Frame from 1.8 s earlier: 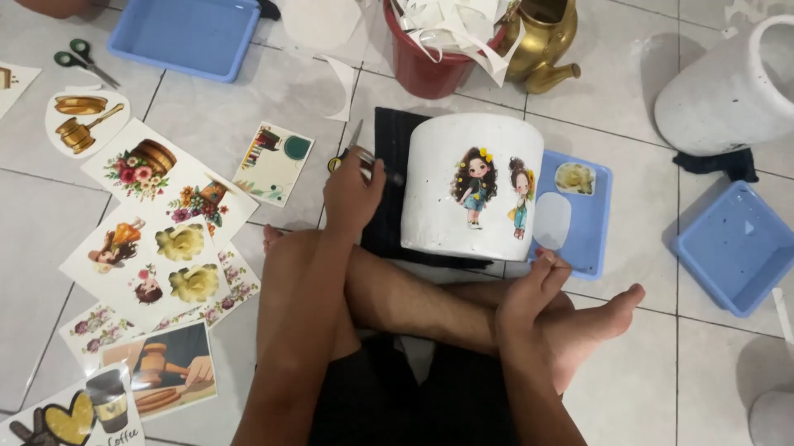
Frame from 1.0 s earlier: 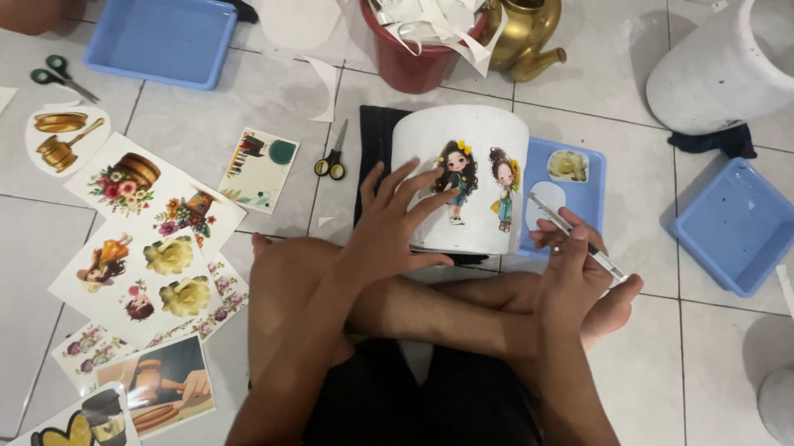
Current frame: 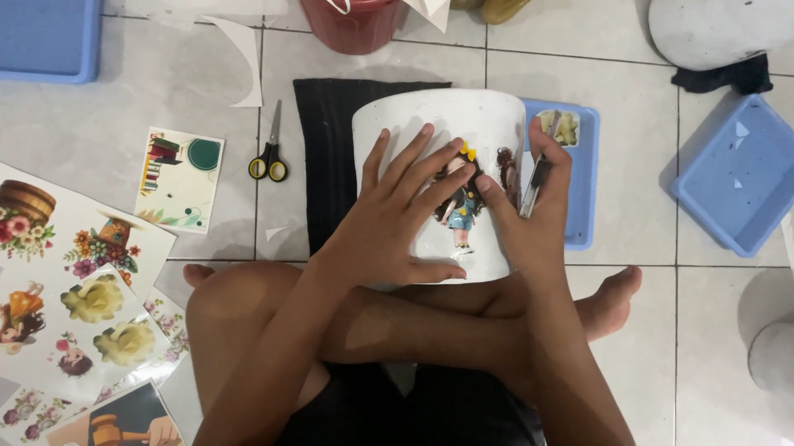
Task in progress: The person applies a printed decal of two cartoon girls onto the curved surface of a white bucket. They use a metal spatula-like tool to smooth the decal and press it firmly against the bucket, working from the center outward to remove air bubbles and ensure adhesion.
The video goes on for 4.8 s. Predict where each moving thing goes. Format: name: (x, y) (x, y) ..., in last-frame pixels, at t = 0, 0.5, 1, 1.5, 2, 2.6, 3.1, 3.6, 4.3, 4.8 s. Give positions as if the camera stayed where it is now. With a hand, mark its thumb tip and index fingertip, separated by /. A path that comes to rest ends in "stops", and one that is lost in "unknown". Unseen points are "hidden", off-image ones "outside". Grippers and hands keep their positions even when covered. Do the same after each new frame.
slim metal craft knife: (537, 177) (555, 186) (515, 266) (500, 280) (489, 253) (484, 232) (479, 235) (477, 234) (498, 85) (492, 62)
left hand: (471, 277)/(471, 171) (468, 255)/(472, 177) (441, 230)/(456, 183) (441, 236)/(455, 184) (437, 236)/(440, 202) (427, 236)/(429, 198) (432, 224)/(427, 172) (428, 214)/(435, 166) (440, 222)/(423, 158) (439, 223)/(424, 158)
right hand: (485, 180)/(532, 133) (519, 171)/(542, 141) (497, 269)/(478, 249) (475, 271)/(468, 243) (458, 256)/(455, 221) (462, 231)/(450, 207) (457, 234)/(442, 212) (455, 237)/(442, 215) (427, 175)/(482, 31) (414, 173)/(479, 8)

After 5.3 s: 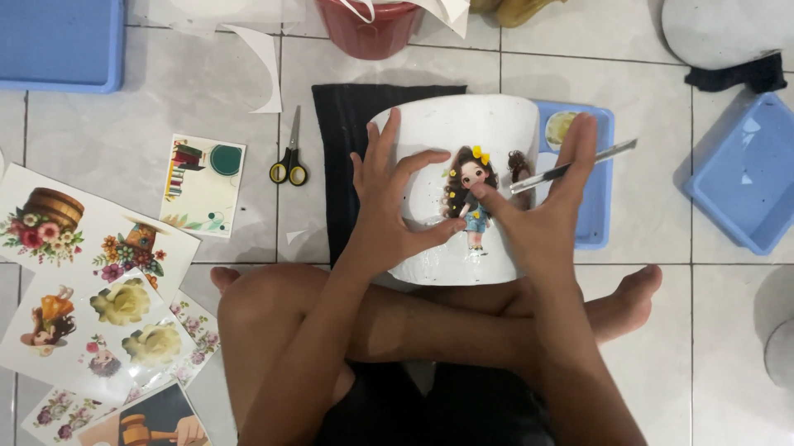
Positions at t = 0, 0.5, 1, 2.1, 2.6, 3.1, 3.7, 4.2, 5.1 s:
slim metal craft knife: (572, 167) (598, 175) (612, 268) (606, 284) (531, 272) (533, 289) (555, 268) (560, 259) (606, 354)
white bucket with cartoon girl decals: (453, 190) (463, 195) (486, 208) (523, 310) (496, 297) (488, 288) (495, 296) (492, 282) (476, 298)
left hand: (465, 224)/(450, 161) (467, 224)/(445, 155) (483, 243)/(472, 159) (493, 265)/(510, 205) (479, 271)/(484, 212) (476, 268)/(480, 211) (476, 271)/(482, 214) (476, 269)/(476, 205) (457, 257)/(469, 203)
right hand: (477, 184)/(588, 119) (513, 184)/(616, 130) (527, 265)/(612, 231) (545, 273)/(595, 252) (462, 291)/(495, 292) (462, 310)/(494, 308) (494, 281)/(517, 285) (501, 270)/(520, 272) (520, 369)/(551, 352)

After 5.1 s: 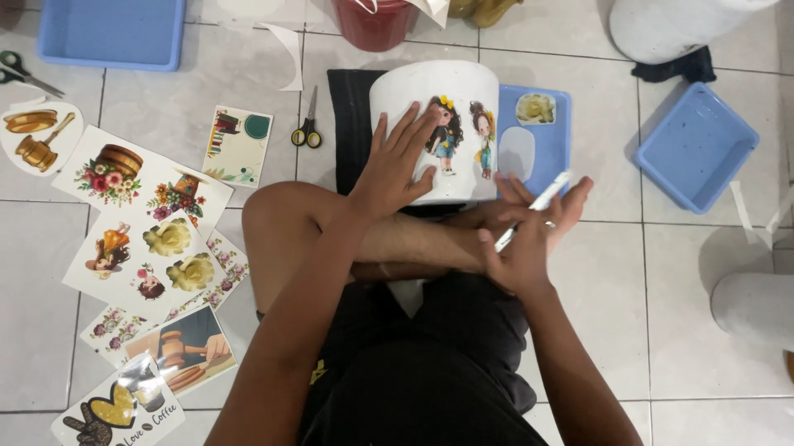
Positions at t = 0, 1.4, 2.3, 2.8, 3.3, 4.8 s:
slim metal craft knife: (533, 211) (540, 138) (473, 145) (493, 142) (489, 150) (496, 165)
white bucket with cartoon girl decals: (434, 131) (393, 139) (443, 100) (448, 97) (454, 104) (451, 110)
left hand: (435, 164)/(441, 116) (393, 213)/(381, 218) (438, 189)/(436, 143) (442, 193)/(453, 121) (440, 198)/(442, 124) (445, 101)/(449, 95)
right hand: (476, 229)/(498, 216) (527, 109)/(505, 131) (435, 154)/(452, 146) (462, 148)/(469, 136) (462, 152)/(468, 146) (477, 168)/(474, 157)

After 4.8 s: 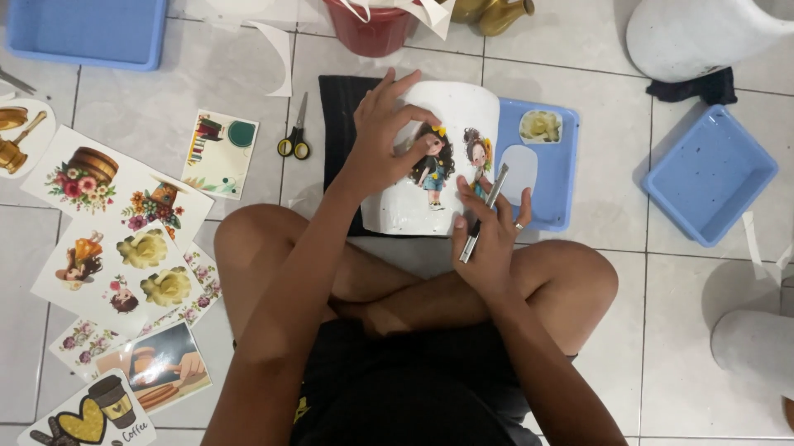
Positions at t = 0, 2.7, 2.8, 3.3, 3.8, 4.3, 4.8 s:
slim metal craft knife: (484, 213) (477, 207) (495, 217) (498, 235) (500, 227) (468, 228) (477, 231)
right hand: (464, 215)/(460, 202) (467, 219)/(468, 191) (480, 221)/(488, 183) (479, 219)/(480, 208) (480, 208)/(489, 209) (456, 214)/(458, 199) (469, 217)/(471, 202)

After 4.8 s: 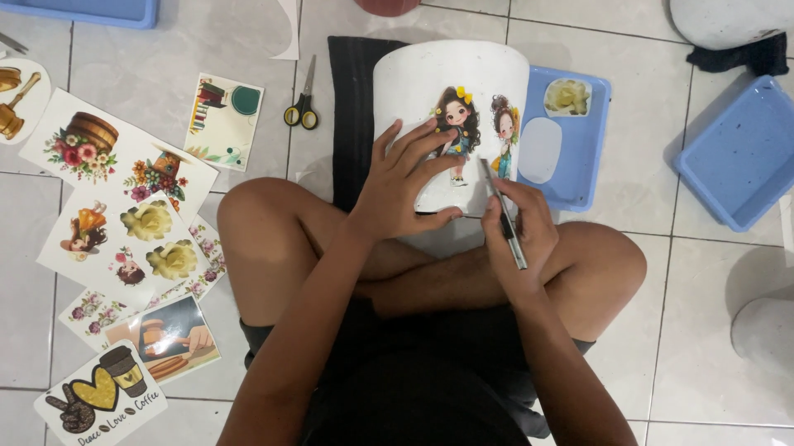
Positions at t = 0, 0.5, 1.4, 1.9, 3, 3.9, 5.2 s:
slim metal craft knife: (502, 214) (608, 205) (499, 210) (481, 216) (463, 230) (481, 234) (512, 206)
left hand: (468, 213)/(464, 161) (467, 213)/(452, 139) (471, 212)/(461, 147) (474, 212)/(473, 153) (471, 213)/(471, 155) (469, 213)/(465, 155) (466, 214)/(459, 152)
right hand: (495, 199)/(497, 183) (596, 185)/(601, 181) (488, 194)/(492, 182) (472, 197)/(479, 189) (457, 211)/(466, 202) (469, 220)/(471, 206) (491, 209)/(485, 193)

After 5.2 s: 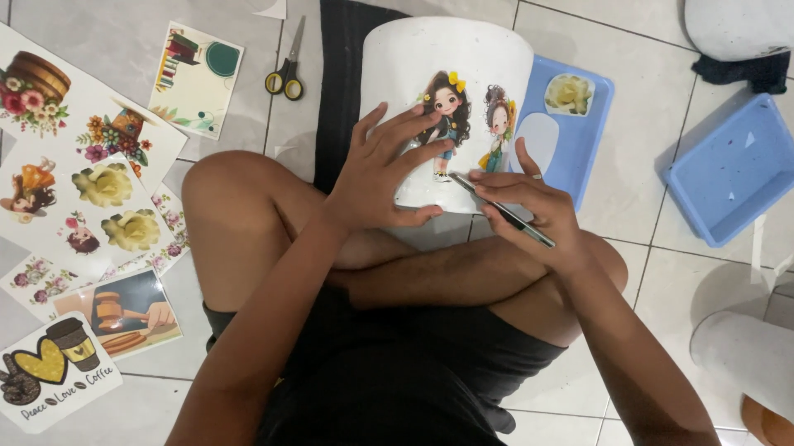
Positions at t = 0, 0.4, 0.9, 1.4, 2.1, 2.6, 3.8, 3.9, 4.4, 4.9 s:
slim metal craft knife: (502, 211) (501, 215) (506, 216) (499, 226) (529, 231) (499, 212) (502, 201) (502, 199) (507, 194) (510, 197)
left hand: (452, 213)/(452, 145) (451, 213)/(451, 144) (453, 211)/(453, 144) (453, 210)/(453, 144) (450, 211)/(445, 165) (448, 212)/(431, 180) stops
right hand: (479, 211)/(475, 193) (481, 211)/(475, 199) (485, 211)/(478, 201) (478, 217)/(474, 206) (505, 213)/(505, 205) (473, 196)/(479, 195) (474, 193)/(480, 192) (476, 193)/(481, 191) (479, 191)/(485, 189) (486, 189)/(492, 190)

